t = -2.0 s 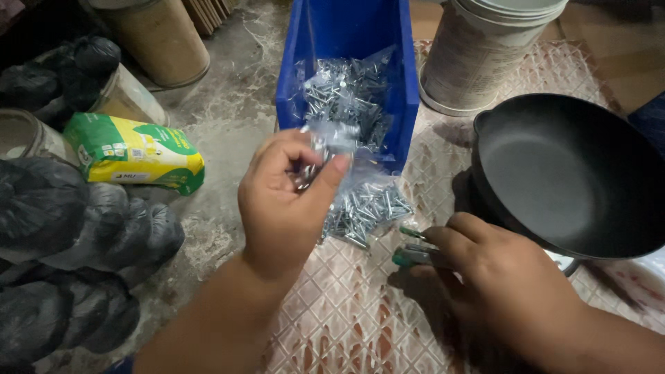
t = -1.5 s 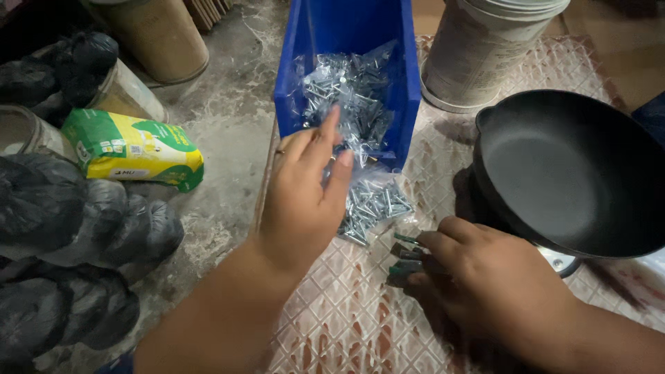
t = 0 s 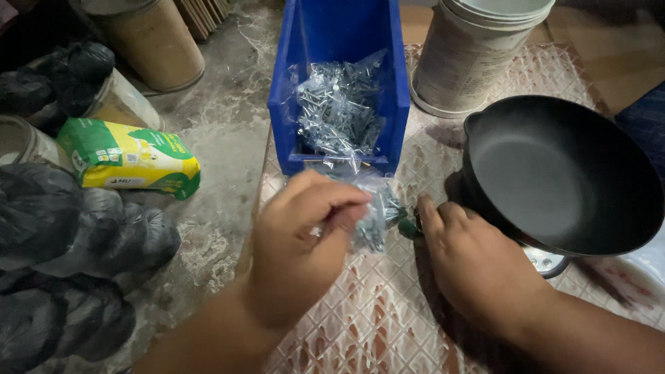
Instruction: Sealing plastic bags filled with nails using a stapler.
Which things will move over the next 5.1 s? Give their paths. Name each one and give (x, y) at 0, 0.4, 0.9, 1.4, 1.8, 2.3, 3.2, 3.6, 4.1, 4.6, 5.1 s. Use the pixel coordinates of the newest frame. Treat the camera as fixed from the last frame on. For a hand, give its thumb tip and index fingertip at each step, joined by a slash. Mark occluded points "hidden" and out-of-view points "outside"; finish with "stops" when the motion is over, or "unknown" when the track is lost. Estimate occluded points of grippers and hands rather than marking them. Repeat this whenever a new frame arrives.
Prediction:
small clear bag of nails: (364, 220) (396, 258) (380, 240) (383, 240) (380, 240) (387, 246) (382, 250) stops
green and silver stapler: (412, 223) (420, 206) stops
left hand: (364, 208)/(368, 197) (410, 251)/(409, 245) (394, 254)/(397, 216) (369, 226)/(385, 210) (371, 226)/(384, 214) (383, 247)/(394, 207) (386, 219)/(386, 220) (385, 212)/(388, 219) (393, 225)/(394, 227) (395, 226)/(395, 221) (395, 226)/(385, 225)
right hand: (436, 246)/(423, 201) (395, 263)/(400, 246) (411, 240)/(411, 245) (407, 240)/(410, 236) (401, 248)/(404, 243) (407, 236)/(406, 220) (409, 237)/(407, 239) (399, 242)/(398, 247) (400, 236)/(404, 237) (403, 235)/(396, 226) (399, 232)/(398, 236)

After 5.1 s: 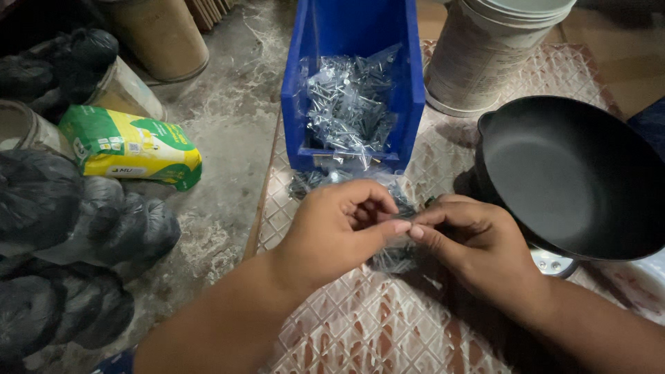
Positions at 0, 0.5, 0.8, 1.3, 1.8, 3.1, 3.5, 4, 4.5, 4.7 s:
left hand: (408, 225)/(397, 223) (411, 242)/(411, 236) (404, 232)/(397, 230) (410, 233)/(405, 232) (403, 234)/(403, 223) (395, 239)/(401, 238) (384, 237)/(397, 239) (384, 241)/(398, 250) (393, 244)/(392, 246) (404, 238)/(401, 244)
right hand: (410, 231)/(408, 235) (414, 229)/(408, 232) (412, 233)/(409, 227) (408, 235)/(412, 232) (411, 239)/(414, 232) (405, 241)/(407, 234) (414, 242)/(408, 249) (406, 252)/(406, 252) (405, 252)/(403, 241) (413, 244)/(411, 246)

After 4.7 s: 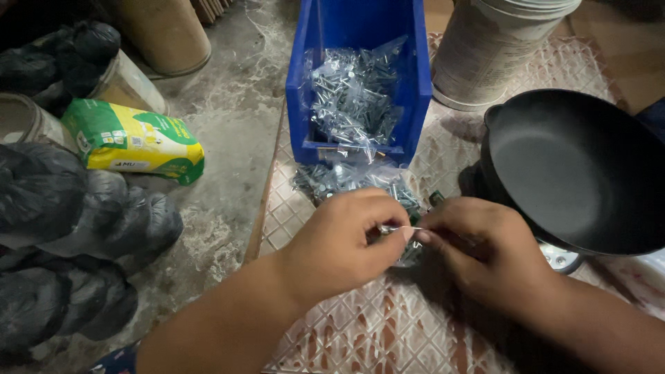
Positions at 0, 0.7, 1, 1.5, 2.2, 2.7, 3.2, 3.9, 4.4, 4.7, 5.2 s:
small clear bag of nails: (405, 247) (400, 236) (405, 230) (404, 231) (403, 227) (405, 230) (402, 228) (391, 218) (383, 223) (381, 227) (389, 236)
green and silver stapler: (435, 201) (435, 201) (435, 201) (435, 201) (435, 201) (435, 201) (435, 201) (423, 222) (420, 223) (418, 236) (420, 252)
left hand: (409, 231)/(406, 238) (409, 218)/(412, 222) (408, 217)/(408, 223) (416, 225)/(403, 210) (409, 210)/(409, 203) (414, 213)/(414, 213) (408, 210)/(411, 212) (393, 209)/(395, 213) (387, 211)/(389, 212) (398, 223)/(395, 220) (407, 240)/(408, 239)
right hand: (418, 238)/(416, 239) (417, 230)/(420, 238) (418, 226)/(424, 237) (420, 225)/(425, 231) (422, 224)/(426, 230) (423, 222)/(426, 232) (422, 225)/(422, 230) (429, 245)/(431, 198) (428, 253)/(425, 207) (423, 266)/(422, 221) (417, 272)/(416, 244)

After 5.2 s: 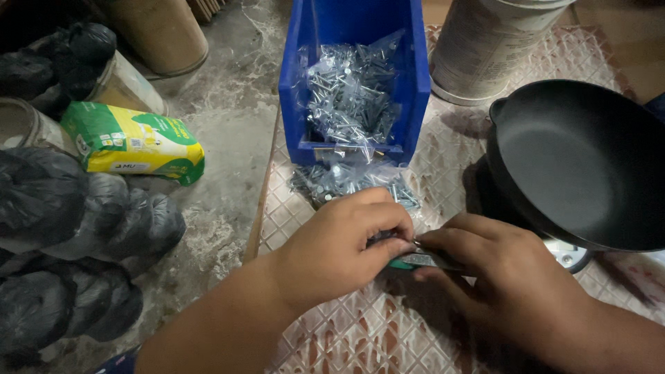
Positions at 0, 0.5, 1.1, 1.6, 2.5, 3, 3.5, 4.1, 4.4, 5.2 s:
small clear bag of nails: (389, 240) (393, 247) (403, 249) (395, 240) (333, 142) (346, 96) stops
small clear bag of nails: hidden hidden hidden hidden (339, 200) (339, 200) (348, 195) (370, 204) (416, 252) (395, 269)
green and silver stapler: (421, 257) (427, 256) (426, 255) (423, 248) (411, 249) (408, 247) (413, 246) (418, 232) hidden hidden
left hand: (408, 245)/(408, 244) (414, 281)/(410, 235) (413, 273)/(404, 241) (413, 279)/(420, 219) (300, 126)/(294, 111) (330, 154)/(323, 94) (334, 188)/(336, 187) (361, 188)/(364, 194) (432, 257)/(406, 254) (402, 266)/(408, 260)
right hand: (419, 277)/(417, 247) (428, 272)/(425, 240) (430, 267)/(428, 245) (428, 261)/(427, 238) (413, 268)/(417, 228) (411, 267)/(412, 226) (413, 265)/(421, 229) (420, 258)/(428, 209) (410, 292)/(412, 237) (413, 272)/(412, 251)

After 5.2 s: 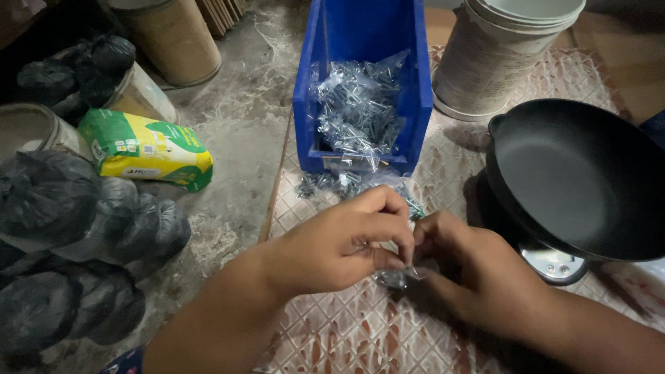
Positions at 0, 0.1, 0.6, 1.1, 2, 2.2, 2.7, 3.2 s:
small clear bag of nails: (397, 270) (398, 270) (394, 265) (405, 266) (396, 269) (390, 268) (390, 256) (391, 257)
left hand: (404, 266)/(409, 261) (404, 269)/(411, 264) (370, 244)/(403, 247) (403, 267)/(389, 261) (410, 269)/(399, 259) (412, 263)/(402, 256) (404, 244)/(396, 241) (400, 240)/(403, 239)
right hand: (415, 275)/(414, 256) (416, 280)/(414, 252) (427, 276)/(425, 273) (433, 275)/(426, 264) (405, 285)/(410, 247) (412, 264)/(411, 253) (412, 262)/(419, 240) (409, 255)/(421, 257)

